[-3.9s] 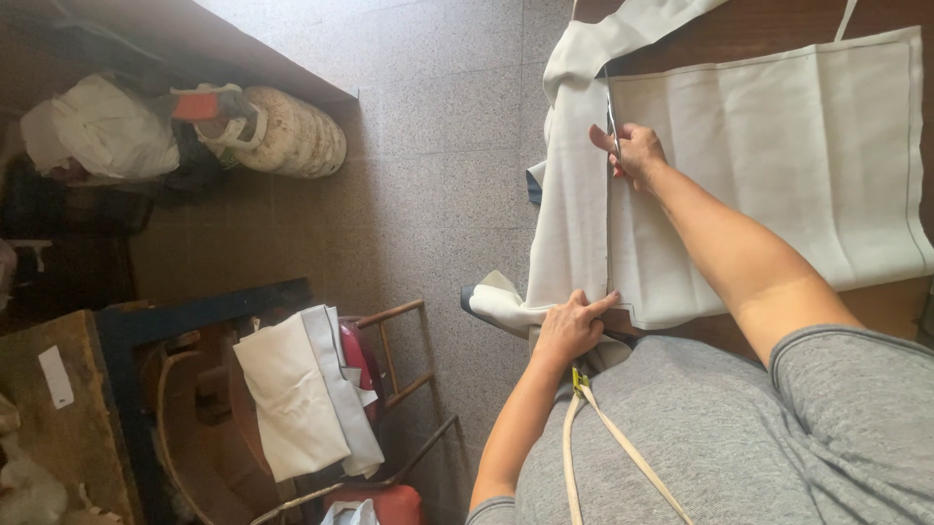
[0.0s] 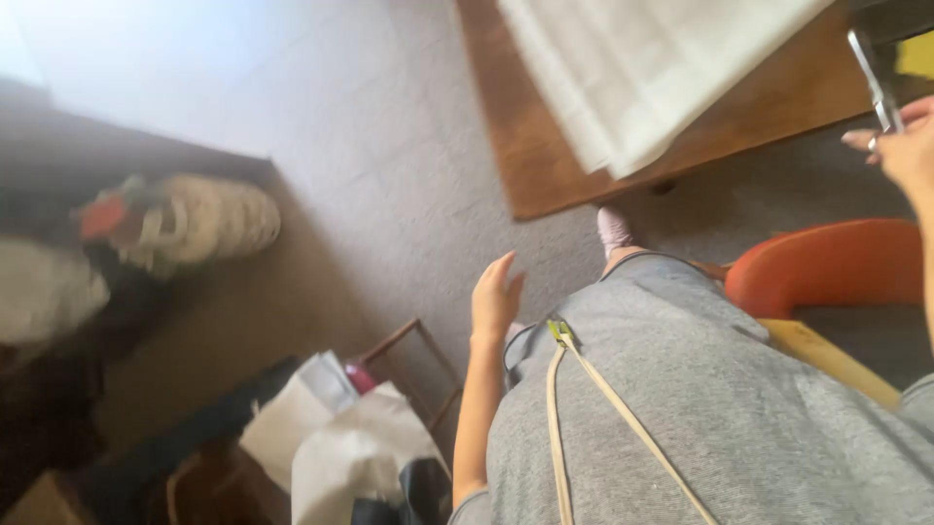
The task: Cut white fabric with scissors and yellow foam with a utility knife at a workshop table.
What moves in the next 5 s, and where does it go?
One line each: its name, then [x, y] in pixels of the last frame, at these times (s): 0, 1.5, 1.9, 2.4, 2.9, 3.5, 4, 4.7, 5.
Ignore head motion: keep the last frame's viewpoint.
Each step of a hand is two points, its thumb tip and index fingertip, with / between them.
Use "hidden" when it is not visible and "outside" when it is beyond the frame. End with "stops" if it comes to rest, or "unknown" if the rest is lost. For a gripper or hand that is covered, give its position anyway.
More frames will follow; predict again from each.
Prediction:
metal scissors: [880, 96] outside outside outside [844, 128] [822, 118] [830, 111] [834, 107] [834, 104]
white fabric panel with notched corners: [649, 58] outside [627, 29] [640, 48] [639, 55] [641, 63] stops
left hand: [519, 280]/[512, 257] [657, 125]/[678, 83] [572, 151]/[603, 116] [741, 92]/[747, 80] [737, 91]/[747, 83] [751, 97]/[751, 88] [753, 96]/[753, 85] [739, 107]/[748, 86] [738, 108]/[747, 86]
right hand: [854, 129]/[912, 116] [769, 113]/[791, 107] outside [926, 108]/outside [859, 153]/[831, 148] [827, 152]/[823, 146] [834, 143]/[828, 138] [841, 141]/[845, 138] [841, 140]/[854, 136]

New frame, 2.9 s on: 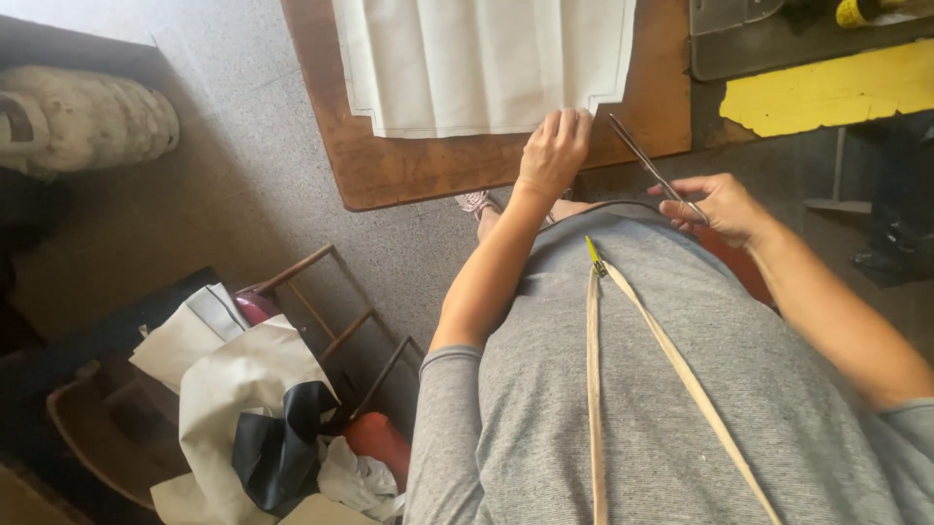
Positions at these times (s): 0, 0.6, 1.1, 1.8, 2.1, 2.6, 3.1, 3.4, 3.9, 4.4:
metal scissors: [660, 178] [647, 161] [653, 156] [656, 154] [656, 152] [651, 154] [666, 178] [683, 196] [623, 188] [573, 217]
white fabric panel with notched corners: [485, 51] [486, 61] [489, 64] [488, 63] [487, 65] [488, 66] [488, 63] [541, 75] [531, 62] [437, 67]
left hand: [571, 119]/[580, 113] [581, 130]/[583, 119] [580, 130]/[582, 118] [572, 135]/[581, 115] [571, 136]/[580, 115] [572, 135]/[579, 115] [577, 134]/[584, 114] [591, 128]/[613, 92] [437, 146]/[415, 147] [485, 159]/[478, 164]
right hand: [665, 207]/[655, 189] [645, 197]/[650, 185] [651, 189]/[654, 179] [657, 189]/[665, 185] [657, 188]/[670, 185] [651, 188]/[661, 188] [669, 212]/[673, 212] [686, 226]/[686, 220] [612, 219]/[622, 214] [563, 245]/[569, 242]

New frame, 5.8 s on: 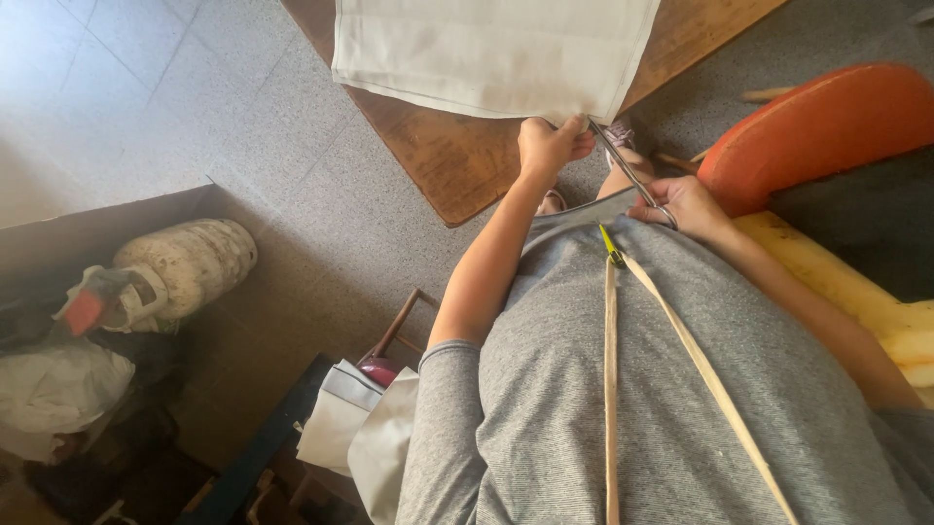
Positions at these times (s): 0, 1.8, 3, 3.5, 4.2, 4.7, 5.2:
metal scissors: [632, 176] outside stops
white fabric panel with notched corners: [493, 44] outside stops
stained yellow foam slab: [832, 292] hidden hidden hidden outside outside outside
left hand: [580, 115]/[577, 136] [568, 53]/outside [559, 34]/outside [588, 50]/outside [380, 35]/[380, 2] [390, 4]/outside outside

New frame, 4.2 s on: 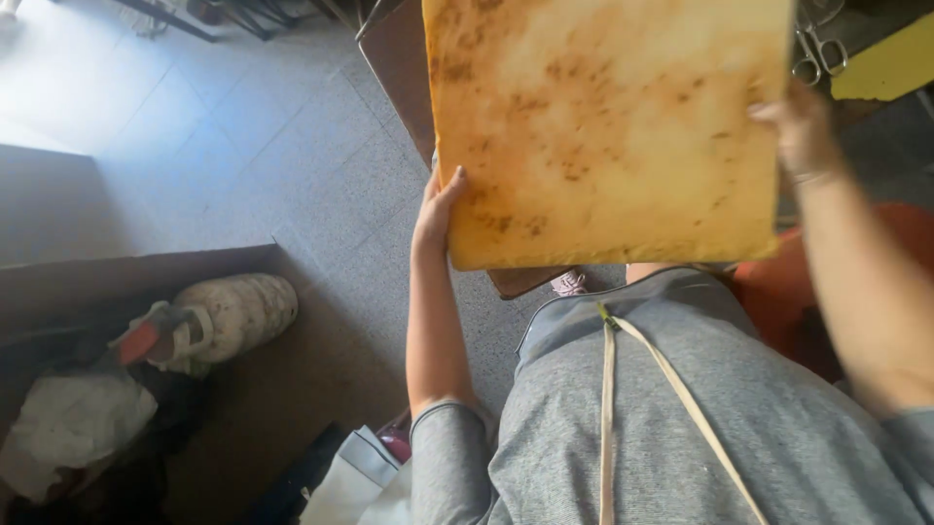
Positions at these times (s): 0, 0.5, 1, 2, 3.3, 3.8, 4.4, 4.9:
stained yellow foam slab: [606, 117] [582, 93] [584, 91] [586, 98] hidden hidden [577, 114] [573, 75]
left hand: [463, 171]/[462, 146] [468, 147]/[458, 142] [473, 142]/[453, 139] [508, 237]/[463, 189] [527, 251]/[466, 203] [472, 101]/[464, 90] [481, 224]/[460, 191] [475, 213]/[455, 197]
right hand: [755, 108]/[748, 81] [690, 91]/[727, 23] [690, 85]/[713, 43] [720, 67]/[715, 55] unknown

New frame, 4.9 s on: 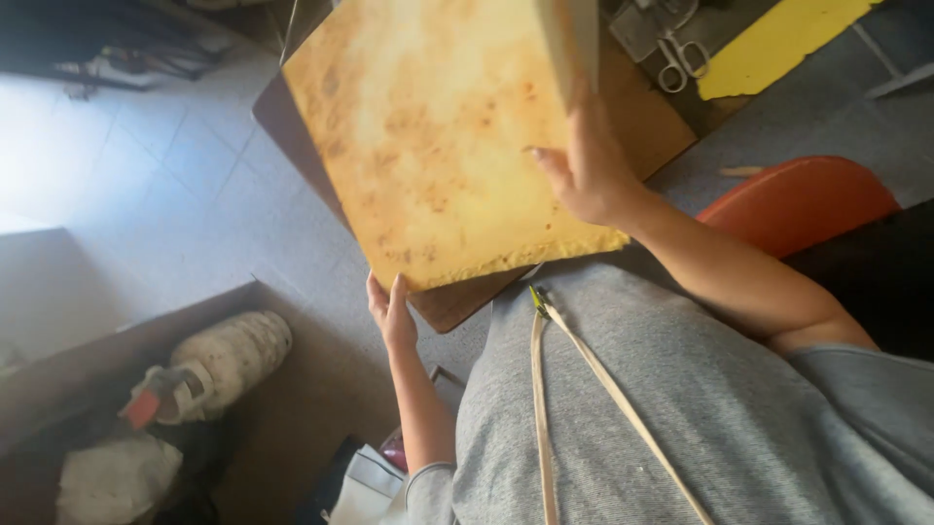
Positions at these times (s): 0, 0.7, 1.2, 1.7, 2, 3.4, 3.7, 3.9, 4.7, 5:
stained yellow foam slab: [452, 139] [461, 132] [462, 139] [432, 136] [426, 130] [435, 163] [437, 171] [442, 182] [448, 223] [450, 221]
yellow and black utility knife: hidden hidden hidden hidden hidden hidden [587, 13] [627, 146] [624, 229] [620, 228]
left hand: [399, 276]/[380, 258] [409, 274]/[378, 258] [405, 266]/[375, 245] [352, 230]/[334, 222] [294, 188]/[280, 172] [526, 224]/[502, 185] [519, 221]/[496, 188] [519, 224]/[506, 214] [590, 237]/[573, 226] [583, 228]/[577, 225]
right hand: [534, 147]/[576, 66] [562, 148]/[588, 98] [566, 134]/[582, 95] [535, 157]/[554, 129] [510, 248]/[543, 198] unknown

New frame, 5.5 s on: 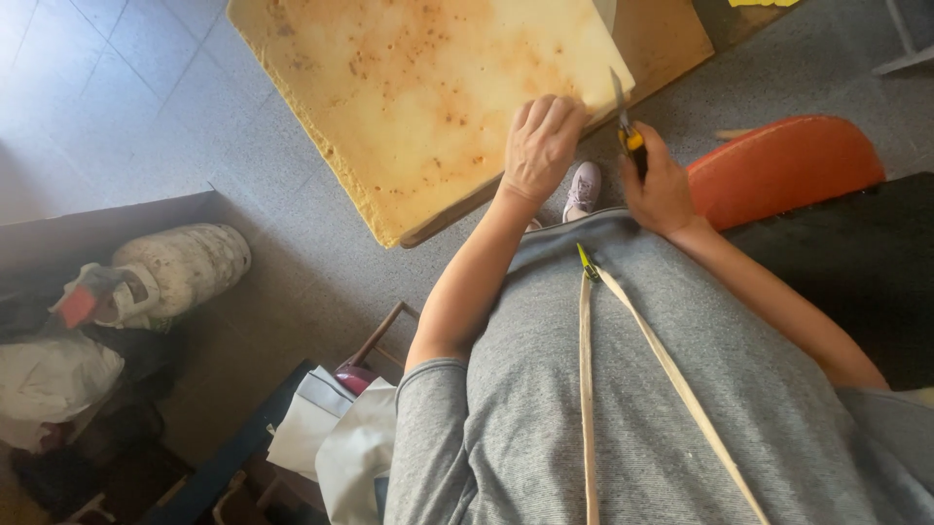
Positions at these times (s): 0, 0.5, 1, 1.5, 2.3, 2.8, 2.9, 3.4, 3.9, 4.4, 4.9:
stained yellow foam slab: [429, 82] [430, 87] [431, 87] [437, 82] [433, 85] [426, 78] [425, 77] [420, 71] [425, 76] [459, 149] [478, 173]
yellow and black utility knife: [630, 134] [618, 151] [611, 144] [619, 149] [617, 143] [615, 150] [615, 152] [624, 158] [697, 140] [658, 152] [644, 160]
left hand: [578, 111]/[582, 112] [587, 149]/[578, 136] [577, 128]/[564, 110] [576, 118]/[573, 91] [569, 104]/[570, 111] [585, 116]/[573, 112] [585, 115]/[574, 111] [584, 111]/[570, 107] [584, 123]/[569, 117] [564, 196]/[549, 193] [610, 182]/[621, 181]
right hand: [625, 161]/[639, 123] [613, 168]/[624, 136] [601, 160]/[613, 132] [611, 174]/[625, 139] [613, 169]/[623, 138] [609, 170]/[624, 144] [609, 173]/[623, 147] [618, 176]/[631, 156] [663, 162]/[684, 149] [658, 168]/[646, 143] [647, 174]/[637, 155]

